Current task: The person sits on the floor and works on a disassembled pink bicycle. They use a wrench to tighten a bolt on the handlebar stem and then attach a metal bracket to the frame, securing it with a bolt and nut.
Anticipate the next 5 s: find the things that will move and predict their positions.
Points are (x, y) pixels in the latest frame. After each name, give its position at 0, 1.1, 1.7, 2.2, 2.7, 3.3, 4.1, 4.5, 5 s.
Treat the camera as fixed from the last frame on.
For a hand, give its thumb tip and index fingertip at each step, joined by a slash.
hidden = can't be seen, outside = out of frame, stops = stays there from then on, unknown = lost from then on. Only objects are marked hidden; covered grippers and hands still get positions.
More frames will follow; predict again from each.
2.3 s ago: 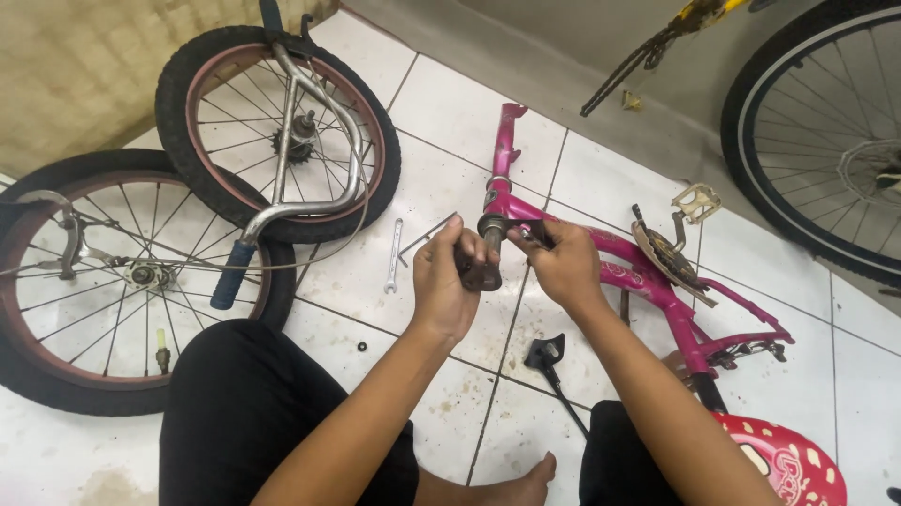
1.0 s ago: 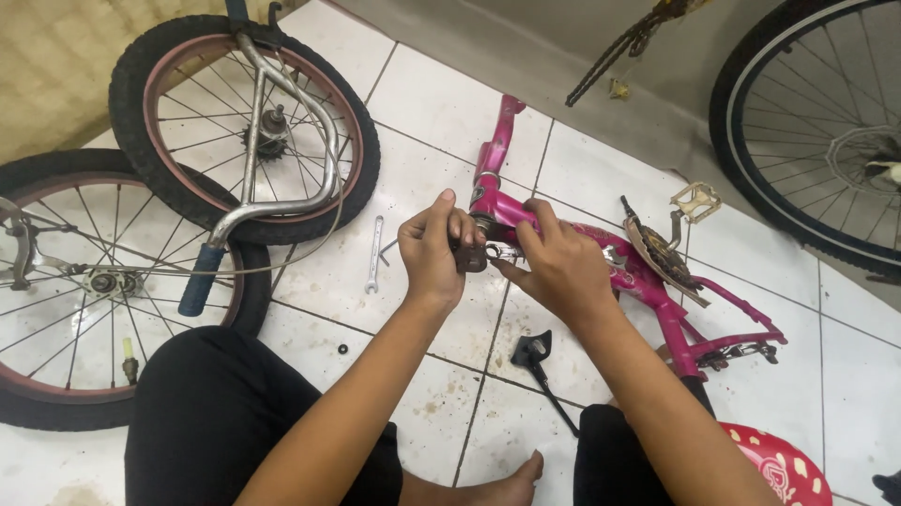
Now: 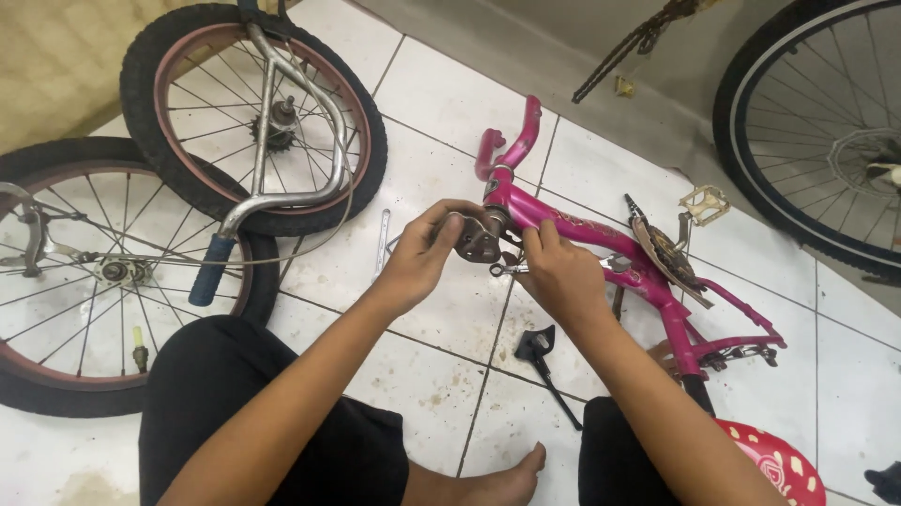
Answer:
large silver combination wrench: (560, 266) (565, 253) (566, 257) (562, 252) (575, 259) (598, 296) (573, 257) (571, 246) (560, 222)
pink bicycle frame: (617, 253) (607, 258) (602, 256) (604, 257) (611, 264) (590, 255) (568, 240) (549, 243) (550, 252)
left hand: (463, 210)/(488, 212) (479, 214)/(498, 249) (489, 209)/(505, 243) (505, 206)/(498, 251) (504, 208)/(497, 253) (483, 238)/(488, 228) (487, 273)/(485, 230) (491, 279)/(487, 232) (491, 273)/(475, 224)
right hand: (530, 261)/(535, 240) (529, 253)/(535, 234) (525, 246)/(535, 238) (521, 249)/(532, 240) (528, 249)/(542, 220) (584, 280)/(570, 276) (560, 261)/(554, 246) (549, 251)/(559, 232) (532, 234)/(571, 200)

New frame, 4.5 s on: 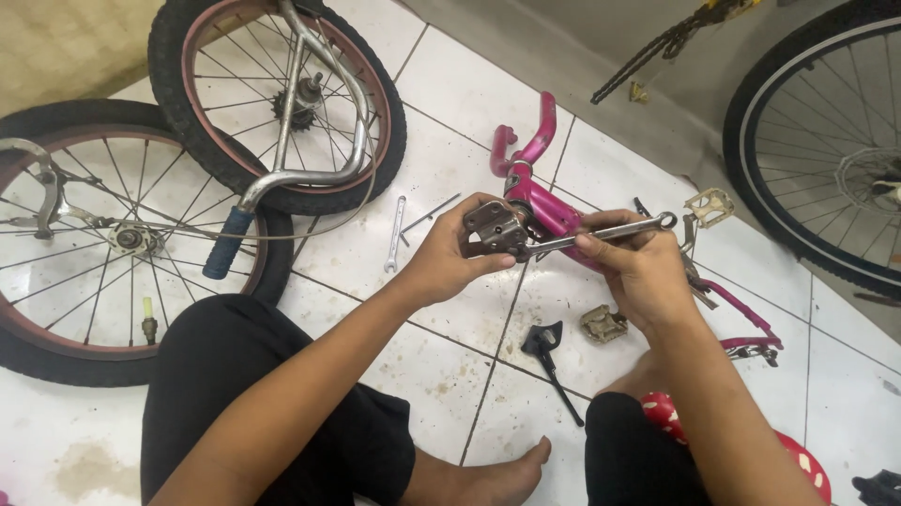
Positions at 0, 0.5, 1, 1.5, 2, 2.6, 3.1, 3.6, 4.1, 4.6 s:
large silver combination wrench: (597, 236) (592, 211) (585, 201) (577, 192) (589, 200) (603, 240) (604, 231) (595, 215) (593, 247) (591, 263)
pink bicycle frame: (577, 232) (579, 240) (576, 241) (572, 240) (586, 246) (589, 246) (591, 249) (595, 248) (597, 233) (607, 239)
left hand: (518, 265)/(515, 218) (517, 259)/(505, 209) (513, 258)/(504, 207) (516, 257)/(505, 206) (515, 257)/(507, 205) (502, 252)/(506, 204) (503, 253)/(505, 206) (509, 256)/(507, 207) (508, 252)/(505, 204) (506, 248)/(504, 203)
right hand: (575, 240)/(584, 223) (562, 221)/(604, 190) (555, 213)/(610, 171) (552, 210)/(601, 159) (597, 190)/(611, 168) (646, 221)/(642, 211) (625, 222)/(631, 217) (616, 206)/(619, 196) (610, 248)/(624, 243) (608, 277)/(601, 263)

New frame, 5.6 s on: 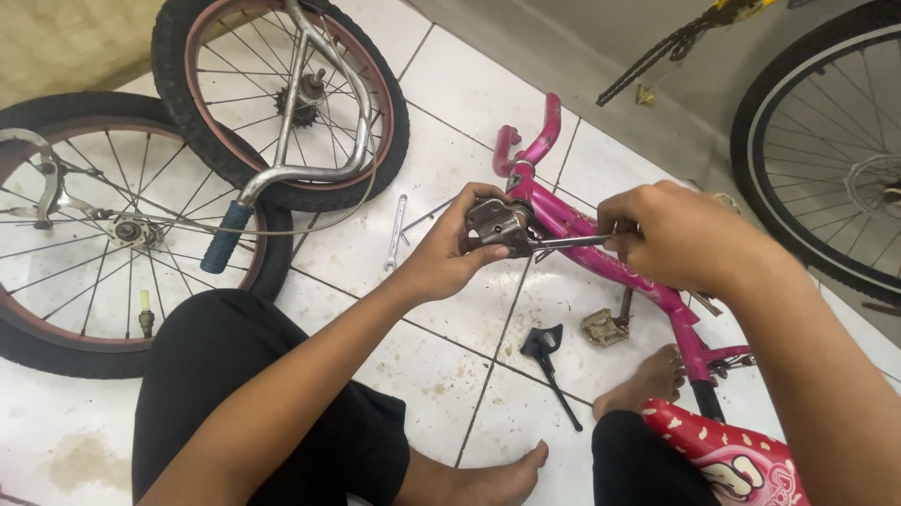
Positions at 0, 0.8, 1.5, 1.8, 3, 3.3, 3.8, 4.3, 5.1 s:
large silver combination wrench: (586, 240) (595, 270) (559, 271) (503, 280) (557, 254) (566, 229) (551, 234) (549, 238) (563, 265)
pink bicycle frame: (617, 264) (634, 263) (644, 271) (642, 265) (655, 269) stops
left hand: (503, 255)/(507, 196) (511, 251)/(505, 202) (488, 225)/(514, 190) (486, 216)/(516, 193) (521, 203)/(532, 215) (506, 196)/(519, 208) (521, 202)/(529, 223) (515, 213)/(525, 195) (508, 240)/(510, 192)
right hand: (638, 248)/(608, 243) (577, 292)/(580, 282) (523, 262)/(527, 249) (520, 251)/(493, 239) (545, 253)/(549, 228) (543, 245)/(564, 215) (548, 245)/(554, 214) (540, 250)/(558, 216) (559, 260)/(567, 259)

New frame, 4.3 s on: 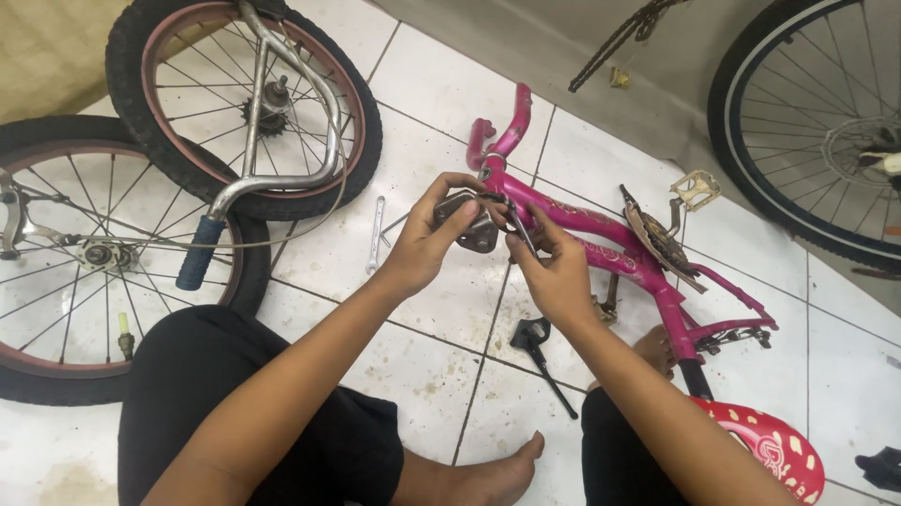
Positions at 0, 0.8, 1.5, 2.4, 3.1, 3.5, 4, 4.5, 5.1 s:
large silver combination wrench: (521, 228) (532, 252) (527, 253) (493, 268) (542, 252) (549, 224) (542, 163) (538, 165) (568, 219)
pink bicycle frame: (614, 246) (617, 243) (614, 244) (613, 247) (588, 221) (536, 207) (548, 238) (558, 244) (521, 205)
left hand: (475, 204)/(486, 186) (472, 232)/(472, 184) (485, 252)/(478, 189) (468, 243)/(475, 189) (476, 232)/(466, 184) (475, 242)/(474, 185) (471, 248)/(469, 180) (472, 250)/(470, 177) (480, 247)/(473, 179)
right hand: (512, 240)/(528, 205) (527, 248)/(535, 246) (526, 251)/(541, 253) (489, 269)/(491, 279) (536, 246)/(545, 246) (526, 223)/(535, 220) (514, 200)/(532, 197) (503, 217)/(527, 199) (527, 236)/(534, 216)

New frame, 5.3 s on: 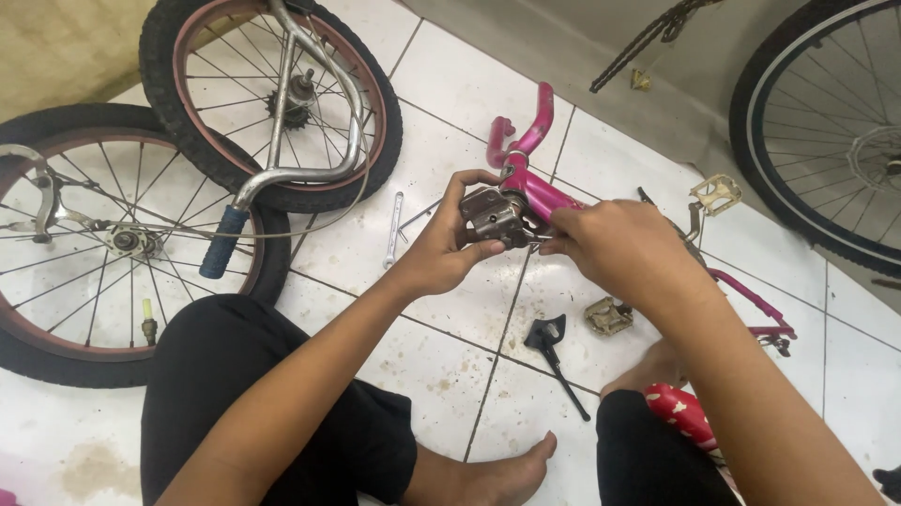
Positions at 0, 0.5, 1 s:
large silver combination wrench: (584, 236) (546, 262) (508, 281)
pink bicycle frame: (560, 208) (622, 243) (628, 247)
left hand: (504, 242)/(499, 180) (485, 258)/(502, 181) (482, 260)/(506, 183)
right hand: (552, 248)/(562, 235) (532, 265)/(532, 250) (519, 248)/(506, 250)

